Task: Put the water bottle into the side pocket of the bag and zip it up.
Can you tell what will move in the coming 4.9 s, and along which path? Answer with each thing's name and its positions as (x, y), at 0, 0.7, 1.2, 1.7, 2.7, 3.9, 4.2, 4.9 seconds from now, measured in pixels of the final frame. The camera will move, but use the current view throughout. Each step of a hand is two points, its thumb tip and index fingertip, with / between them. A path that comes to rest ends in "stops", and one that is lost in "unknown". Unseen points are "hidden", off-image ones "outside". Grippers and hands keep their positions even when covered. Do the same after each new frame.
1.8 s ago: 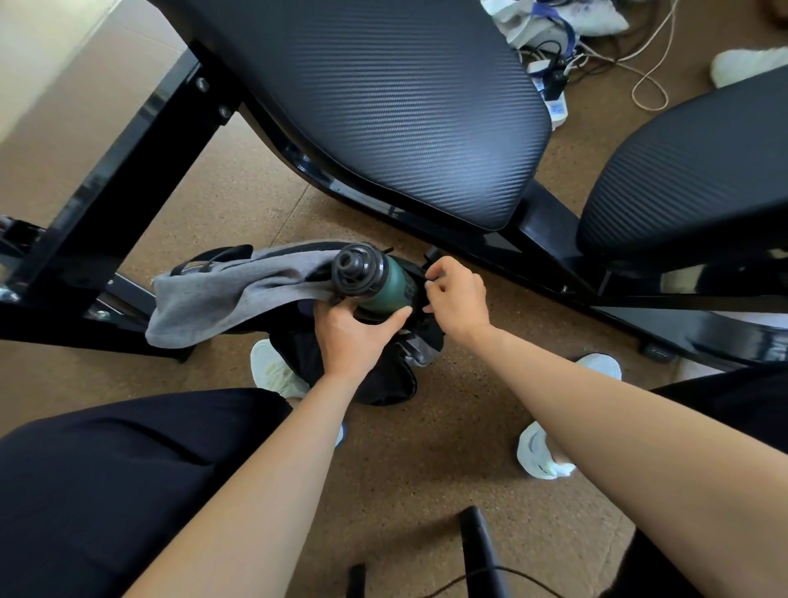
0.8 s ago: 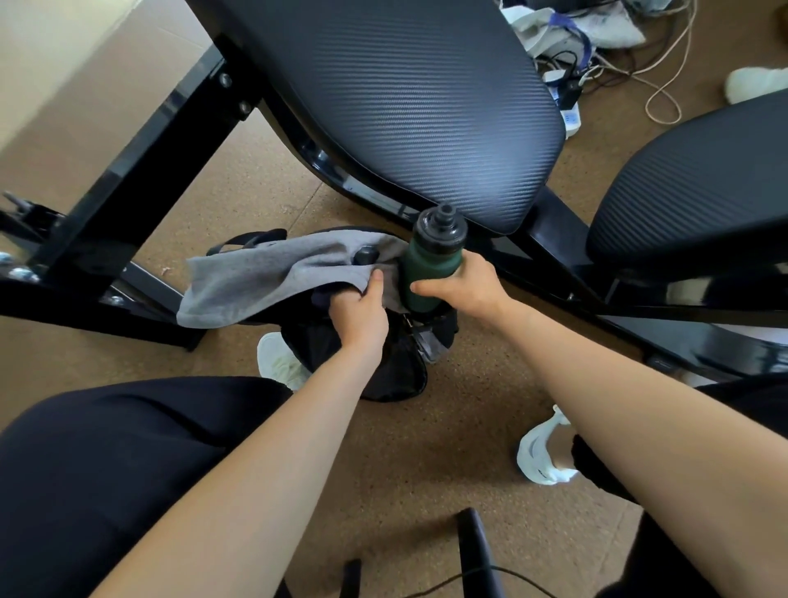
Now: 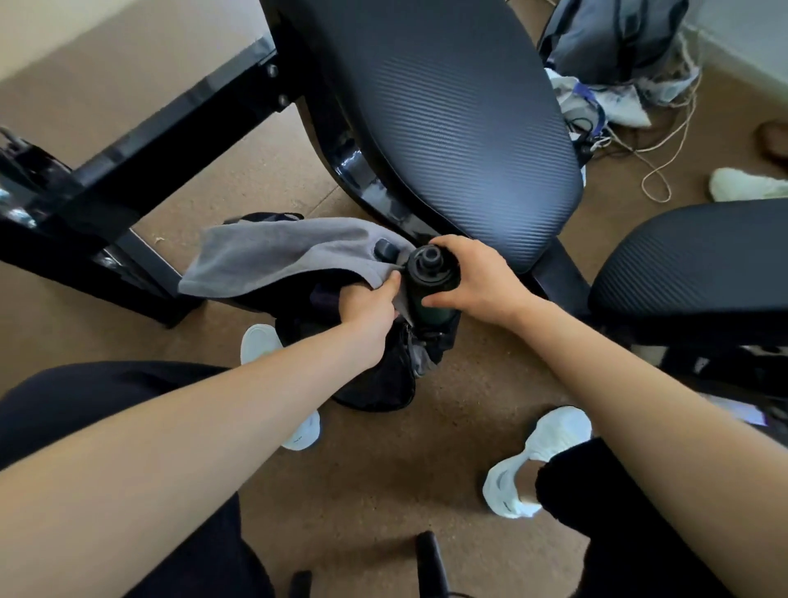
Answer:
dark green water bottle with black cap: (432, 287) (441, 296) (443, 299) (443, 303) (494, 321) (494, 321) (494, 321) hidden
gray and black backpack: (325, 302) (338, 277) (345, 281) (350, 268) (358, 290) (397, 290) (401, 292) (407, 290)
left hand: (396, 272)/(393, 272) (415, 259)/(416, 261) (418, 264)/(420, 265) (429, 261)/(430, 263) (436, 267)/(440, 262) (428, 306)/(434, 301) (435, 307)/(437, 298) (463, 293)/(460, 267)
right hand: (420, 302)/(430, 245) (438, 316)/(435, 267) (431, 313)/(448, 281) (432, 307)/(444, 272) (391, 372)/(390, 374) (461, 351)/(463, 355) (476, 344)/(476, 355) (522, 281)/(519, 300)

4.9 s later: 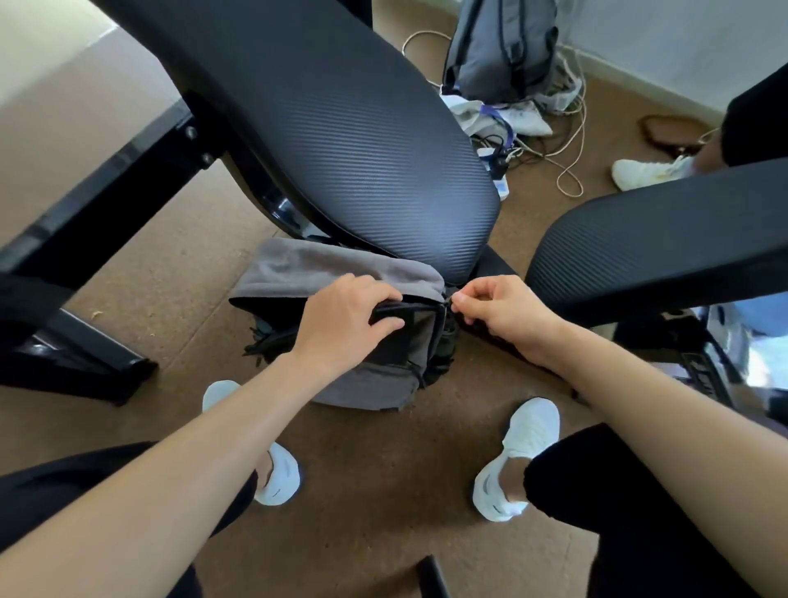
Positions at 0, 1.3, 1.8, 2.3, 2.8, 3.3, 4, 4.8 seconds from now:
gray and black backpack: (351, 323) (368, 322) (365, 323) (363, 319) (367, 327) (364, 329) (369, 327) (372, 326)
left hand: (403, 315)/(396, 292) (403, 248)/(399, 277) (324, 239)/(336, 257) (288, 246)/(301, 256) (255, 263)/(275, 273) (257, 290)/(274, 299) (266, 331)/(280, 342) (287, 343)/(291, 329)
right hand: (453, 295)/(454, 313) (445, 308)/(448, 306) (387, 279)/(390, 253) (359, 269)/(372, 268) (309, 307)/(307, 261) (320, 277)/(325, 268) (329, 270)/(335, 264) (321, 279)/(329, 269)

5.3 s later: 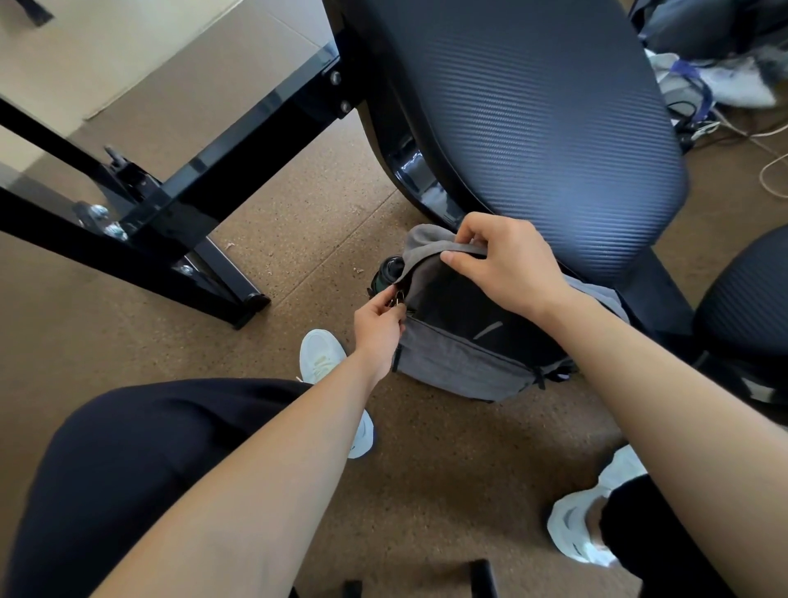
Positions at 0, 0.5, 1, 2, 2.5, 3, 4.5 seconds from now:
gray and black backpack: (492, 317) (491, 316) (495, 315) (496, 318) (509, 327) (509, 325) (492, 318)
left hand: (399, 308)/(394, 286) (387, 289)/(382, 298) (410, 316)/(404, 303) (434, 218)/(440, 250) (528, 258)/(528, 236) (578, 275)/(576, 269) (567, 325)/(579, 276)
right hand: (442, 253)/(459, 249) (450, 242)/(471, 247) (451, 244)/(460, 241) (479, 265)/(469, 226) (576, 289)/(578, 261) (548, 411)/(549, 399) (569, 370)/(561, 373)

